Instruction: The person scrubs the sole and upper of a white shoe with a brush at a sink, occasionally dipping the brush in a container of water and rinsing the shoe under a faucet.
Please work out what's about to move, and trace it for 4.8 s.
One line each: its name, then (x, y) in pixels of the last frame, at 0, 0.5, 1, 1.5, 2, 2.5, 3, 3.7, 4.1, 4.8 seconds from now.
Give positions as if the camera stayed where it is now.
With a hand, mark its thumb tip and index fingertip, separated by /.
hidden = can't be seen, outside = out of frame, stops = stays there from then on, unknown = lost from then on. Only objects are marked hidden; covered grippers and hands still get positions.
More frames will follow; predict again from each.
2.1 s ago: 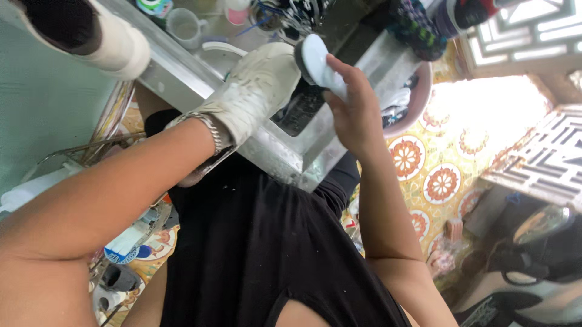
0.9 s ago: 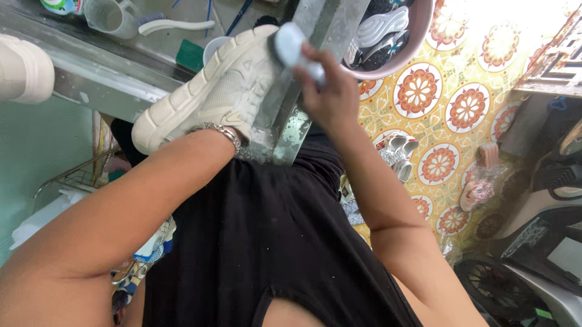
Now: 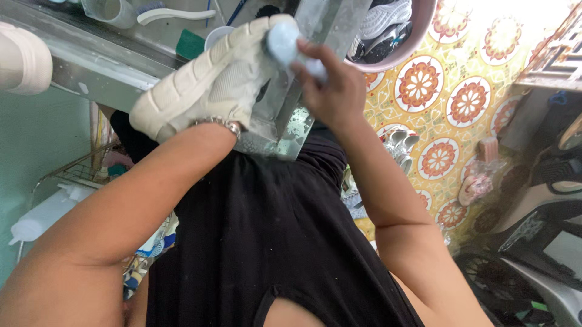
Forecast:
white lace-up sneaker: (214, 82) (207, 84) (205, 86) (206, 89) (199, 97) (206, 83) (201, 74) (205, 66) (219, 59) (204, 75)
light blue scrub brush: (291, 48) (231, 92) (209, 90) (239, 39) (197, 58) (219, 106) (211, 69) (233, 91) (220, 126) (236, 102)
left hand: (242, 105)/(236, 97) (239, 96)/(232, 88) (239, 92)/(233, 84) (240, 94)/(234, 84) (242, 89)/(235, 78) (243, 85)/(236, 73) (239, 86)/(232, 74) (234, 78)/(224, 64) (241, 75)/(232, 58) (221, 73)/(211, 54)
right hand: (285, 79)/(291, 57) (246, 105)/(244, 80) (236, 97)/(224, 82) (246, 62)/(237, 41) (233, 65)/(218, 40) (241, 111)/(231, 85) (219, 96)/(220, 68) (244, 109)/(249, 90) (243, 126)/(244, 101) (245, 112)/(253, 89)

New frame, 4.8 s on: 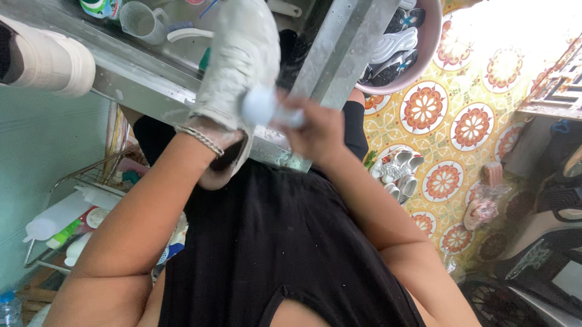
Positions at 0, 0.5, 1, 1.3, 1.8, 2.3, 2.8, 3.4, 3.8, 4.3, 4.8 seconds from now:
white lace-up sneaker: (236, 82) (246, 38) (210, 33) (202, 22) (209, 10) (259, 20) (289, 46) (295, 45) (296, 55) (298, 57) (296, 62)
light blue scrub brush: (268, 108) (293, 60) (268, 25) (273, 34) (281, 49) (289, 65) (311, 77) (309, 98) (311, 101) (314, 106) (320, 118)
left hand: (253, 80)/(244, 63) (262, 116)/(268, 93) (157, 23)/(213, 16) (156, 6)/(206, 2) outside outside/(273, 6) (278, 27)/(288, 30) (291, 43)/(296, 22) (295, 55)/(302, 28) (301, 69)/(297, 25) (302, 66)/(297, 30)
right hand: (275, 118)/(286, 97) (262, 97)/(277, 63) (258, 60)/(269, 25) (253, 78)/(254, 60) (246, 66)/(246, 56) (305, 99)/(308, 72) (318, 83)/(323, 70) (316, 113)/(318, 95) (328, 88)/(328, 76) (321, 124)/(325, 111) (326, 128)/(326, 118)

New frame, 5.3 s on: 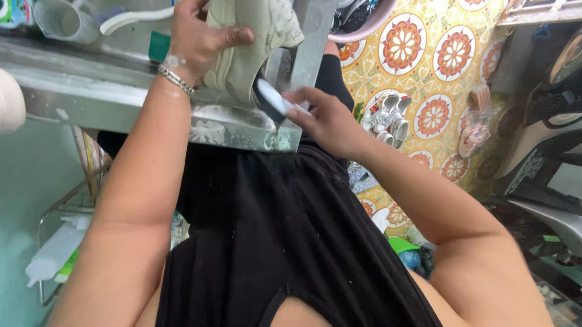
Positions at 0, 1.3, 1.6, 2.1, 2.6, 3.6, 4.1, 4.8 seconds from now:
white lace-up sneaker: (247, 44) (222, 18) (220, 32) outside outside outside outside outside
light blue scrub brush: (276, 99) (297, 66) (254, 13) (209, 13) hidden hidden hidden hidden
left hand: (251, 38)/outside outside (208, 6)/outside outside outside outside outside outside
right hand: (285, 113)/(279, 99) (304, 93)/(309, 74) (274, 35)/(274, 10) (229, 39)/(222, 14) outside outside outside outside

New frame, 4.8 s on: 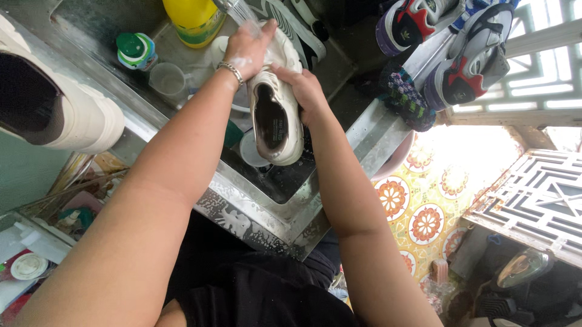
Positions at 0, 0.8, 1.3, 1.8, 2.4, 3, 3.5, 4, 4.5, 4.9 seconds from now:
white lace-up sneaker: (275, 95) (284, 79) (278, 83) (275, 96) (272, 87) (274, 86) (273, 82) (274, 72) (273, 65) (274, 52)
left hand: (273, 22)/(257, 29) (305, 6)/(285, 35) (292, 22)/(282, 24) (262, 33)/(248, 26) (250, 42)/(250, 18) (257, 18)/(246, 27) (255, 39)/(254, 11) (267, 32)/(266, 37) (259, 34)/(265, 21) (249, 42)/(255, 38)
right hand: (276, 66)/(280, 73) (293, 53)/(301, 56) (290, 51)/(295, 55) (271, 64)/(273, 68) (270, 60)/(270, 68) (268, 56)/(271, 62) (273, 57)/(274, 61) (278, 52)/(287, 43) (280, 45)/(288, 37) (276, 42)/(293, 26)

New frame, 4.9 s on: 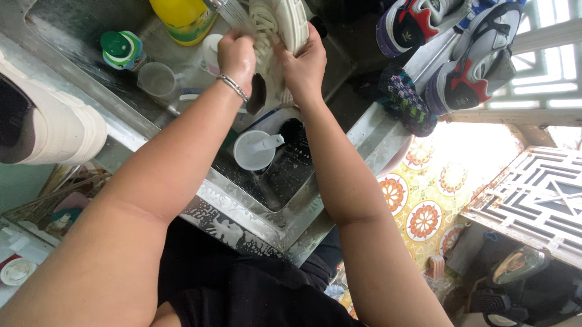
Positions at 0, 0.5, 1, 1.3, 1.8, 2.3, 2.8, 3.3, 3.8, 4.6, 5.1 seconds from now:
white lace-up sneaker: (273, 45) (281, 42) (287, 46) (291, 49) (273, 60) (288, 67) (323, 34) (297, 12) (287, 20) (274, 60) (272, 65)
clear plastic measuring cup: (156, 80) (156, 80) (156, 80) (156, 80) (156, 80) (156, 80) (156, 80) (163, 81) (206, 73) (317, 53) (301, 52)
left hand: (246, 34)/(252, 30) (250, 31)/(268, 29) (247, 38)/(275, 30) (250, 40)/(284, 25) (224, 32)/(253, 23) (245, 28)/(272, 28) (241, 27)/(291, 20) (188, 16)/outside (199, 24)/outside (228, 38)/(266, 24) (238, 44)/(268, 29)
right hand: (275, 36)/(293, 19) (283, 33)/(299, 23) (317, 22)/(313, 10) (337, 27)/(326, 14) (332, 30)/(294, 27) (310, 47)/(286, 43) (271, 38)/(259, 37) (169, 106)/(158, 58) (244, 82)/(246, 64) (306, 62)/(331, 32) (298, 53)/(311, 30)

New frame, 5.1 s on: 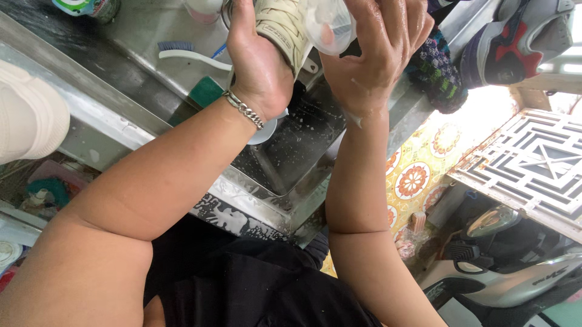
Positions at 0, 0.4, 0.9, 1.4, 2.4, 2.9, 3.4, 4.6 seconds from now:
white lace-up sneaker: (282, 27) (283, 32) (286, 32) (287, 32) (291, 32) (305, 30) (294, 19) (277, 9)
clear plastic measuring cup: (329, 24) (325, 23) (328, 23) (327, 22) (337, 20) (374, 9) (430, 13) (358, 51)
left hand: outside outside outside outside outside outside outside (319, 94)/(332, 10)
right hand: (321, 19)/outside (321, 17)/outside (326, 14)/outside (326, 13)/outside (334, 4)/outside outside (386, 8)/outside (331, 59)/(400, 13)

